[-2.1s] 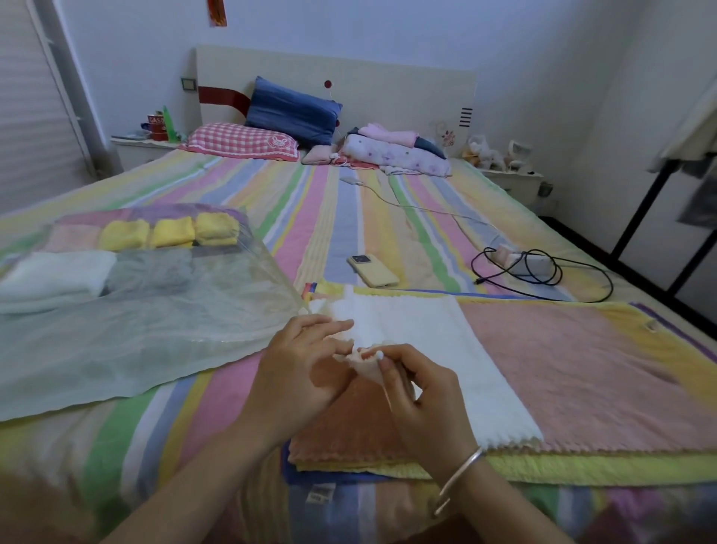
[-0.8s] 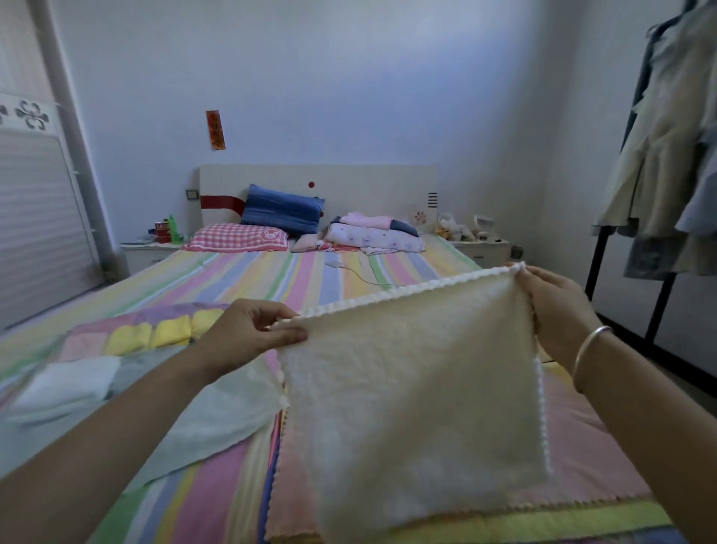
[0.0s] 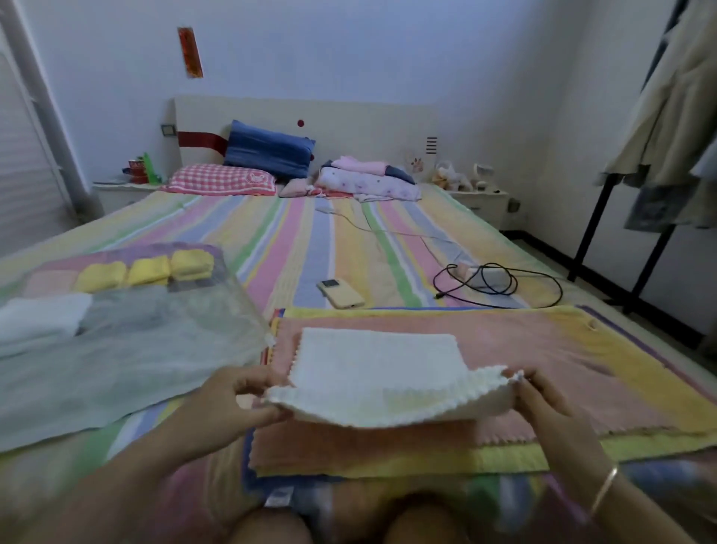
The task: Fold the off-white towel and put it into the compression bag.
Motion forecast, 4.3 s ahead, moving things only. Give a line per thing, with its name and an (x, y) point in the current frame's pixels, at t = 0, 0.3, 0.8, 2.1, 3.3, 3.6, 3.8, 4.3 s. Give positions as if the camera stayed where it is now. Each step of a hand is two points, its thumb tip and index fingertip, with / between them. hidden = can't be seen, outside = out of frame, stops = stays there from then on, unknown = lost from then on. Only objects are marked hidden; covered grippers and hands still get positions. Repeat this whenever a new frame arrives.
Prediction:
off-white towel: (383, 376) (383, 380) (384, 371) (342, 334) (375, 388) (349, 386) (348, 370) (361, 377)
left hand: (293, 412)/(298, 398) (290, 396)/(297, 384) (314, 333)/(307, 338) (296, 316)/(311, 345) (384, 390)/(379, 349) (323, 389)/(340, 369) (309, 407)/(329, 403) (208, 407)/(229, 402)
right hand: (510, 365)/(494, 377) (507, 385)/(491, 395) (461, 339)/(453, 334) (300, 358)/(305, 342) (391, 375)/(391, 350) (383, 419)/(375, 398) (343, 381)/(369, 388) (352, 438)/(367, 421)

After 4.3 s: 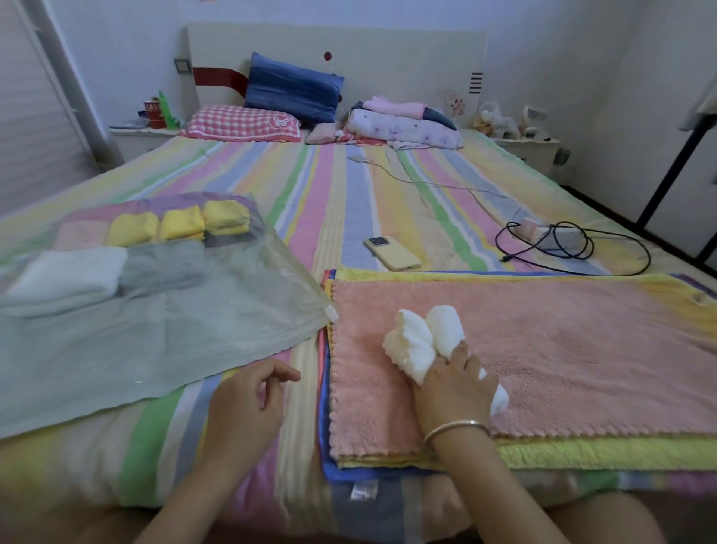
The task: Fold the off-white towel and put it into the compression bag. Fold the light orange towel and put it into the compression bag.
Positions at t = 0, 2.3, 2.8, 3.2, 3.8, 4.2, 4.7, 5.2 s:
off-white towel: (431, 350) (224, 249) (231, 248) (238, 248) stops
clear compression bag: (151, 303) (161, 303) (148, 293) (137, 273) (153, 306) stops
left hand: (272, 381)/(298, 379) (133, 277)/(131, 260) (176, 305)/(162, 280) (200, 276)/(215, 263) (383, 447)/(376, 433) (371, 449)/(368, 437) (360, 445)/(351, 420) (333, 407)/(339, 403)
right hand: (424, 415)/(441, 398) (225, 239)/(234, 233) unknown

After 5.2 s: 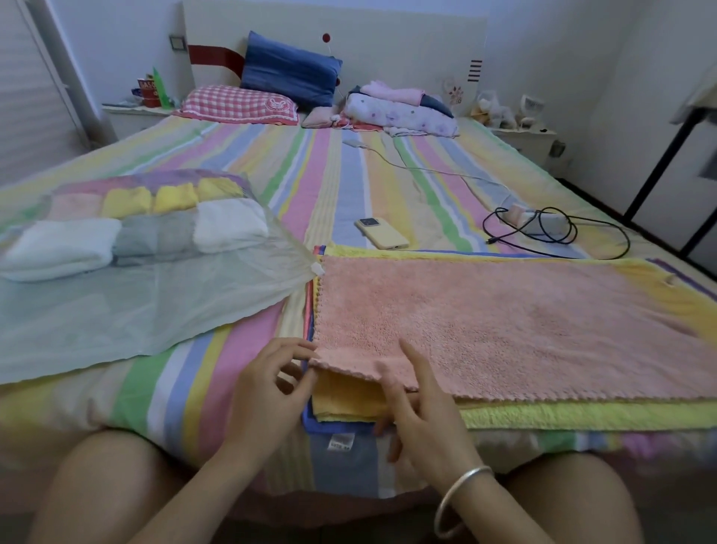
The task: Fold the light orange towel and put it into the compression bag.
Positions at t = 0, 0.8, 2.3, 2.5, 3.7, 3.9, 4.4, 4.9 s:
light orange (pinkish) towel: (499, 325) (492, 329) (429, 327) (434, 324) (519, 234) (553, 215) (495, 235) (480, 163)
left hand: (316, 366)/(321, 361) (364, 352)/(362, 350) (332, 363)/(337, 353) (341, 353)/(346, 346) (411, 257)/(403, 265) (420, 235)/(411, 234) (360, 159)/(349, 161) (344, 151)/(353, 141)
right hand: (383, 371)/(392, 333) (643, 341)/(640, 345) (346, 358)/(339, 352) (354, 355)/(343, 342) (582, 100)/(592, 66) outside (630, 73)/(618, 74) (642, 131)/(609, 136)

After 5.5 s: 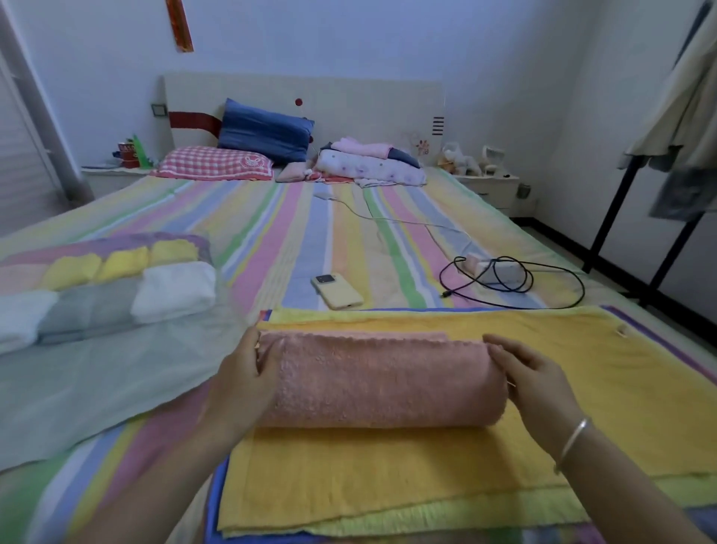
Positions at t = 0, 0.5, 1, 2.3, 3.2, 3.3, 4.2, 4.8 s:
light orange (pinkish) towel: (381, 381) (375, 374) (385, 370) (306, 366) (295, 453) (287, 447) (271, 429) (186, 400)
left hand: (285, 336)/(268, 353) (293, 330)/(282, 329) (390, 366)/(385, 332) (327, 348)/(341, 311) (268, 420)/(270, 421) (270, 415)/(262, 421) (251, 430)/(251, 396) (103, 440)/(100, 393)
right hand: (490, 352)/(481, 340) (446, 334)/(441, 330) (436, 361)/(451, 372) (333, 362)/(355, 373) (303, 421)/(316, 399) (304, 412)/(326, 375) (215, 496)/(305, 398) (149, 434)/(197, 381)

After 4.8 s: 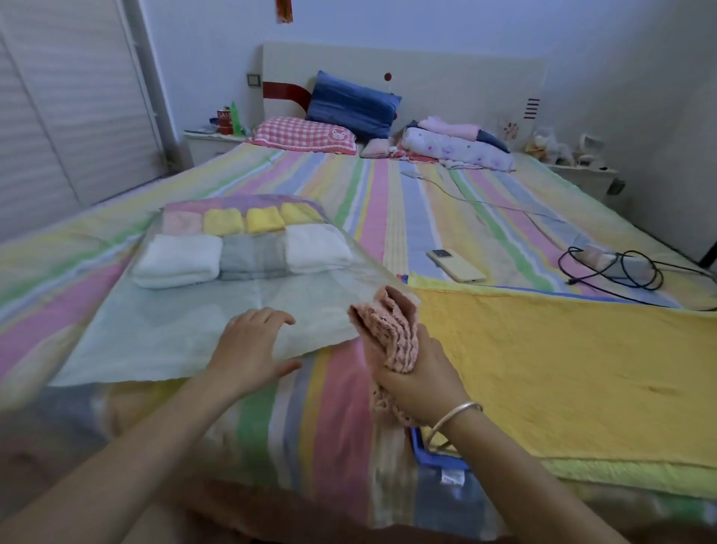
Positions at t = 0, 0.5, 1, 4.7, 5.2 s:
light orange (pinkish) towel: (389, 337) (326, 341) (327, 352) (248, 243) (249, 243)
clear compression bag: (241, 292) (256, 292) (257, 291) (222, 280) (237, 273)
left hand: (303, 361)/(293, 323) (269, 362)/(265, 342) (252, 351)/(262, 349) (118, 286)/(107, 281) (298, 320)/(299, 297)
right hand: (368, 359)/(389, 323) (316, 364)/(334, 330) (322, 383)/(331, 339) (206, 253)/(210, 245) (359, 349)/(332, 344)

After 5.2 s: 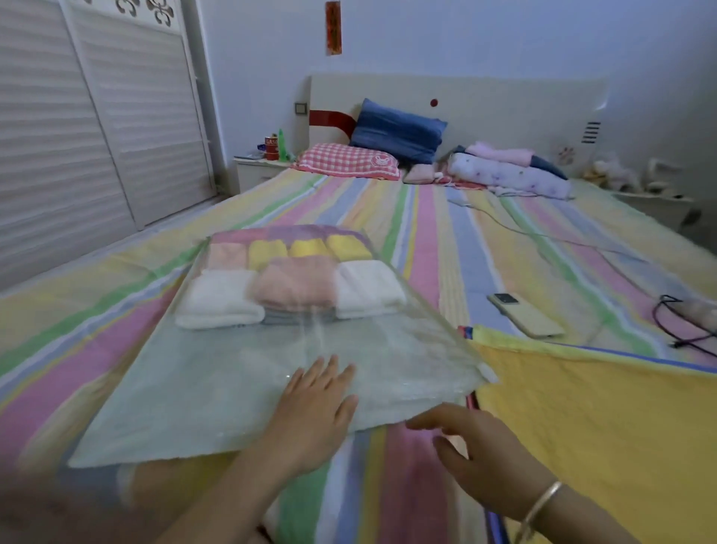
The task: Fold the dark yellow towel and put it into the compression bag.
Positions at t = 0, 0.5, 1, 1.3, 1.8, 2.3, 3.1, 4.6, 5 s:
dark yellow towel: (611, 432) (611, 432) (611, 432) outside outside outside (649, 469) (712, 490) outside
clear compression bag: (291, 337) (331, 354) stops
left hand: (356, 391)/(353, 355) (505, 480)/(509, 477) (586, 533)/(525, 511) (554, 526)/(533, 473) (521, 490)/(522, 468) (524, 507)/(547, 505) (550, 525)/(561, 529) (546, 523)/(541, 476) (672, 448)/(645, 423)
right hand: (431, 437)/(400, 431) outside outside outside outside outside (675, 462)/(705, 439) (575, 534)/(567, 516) (697, 453)/(680, 441)

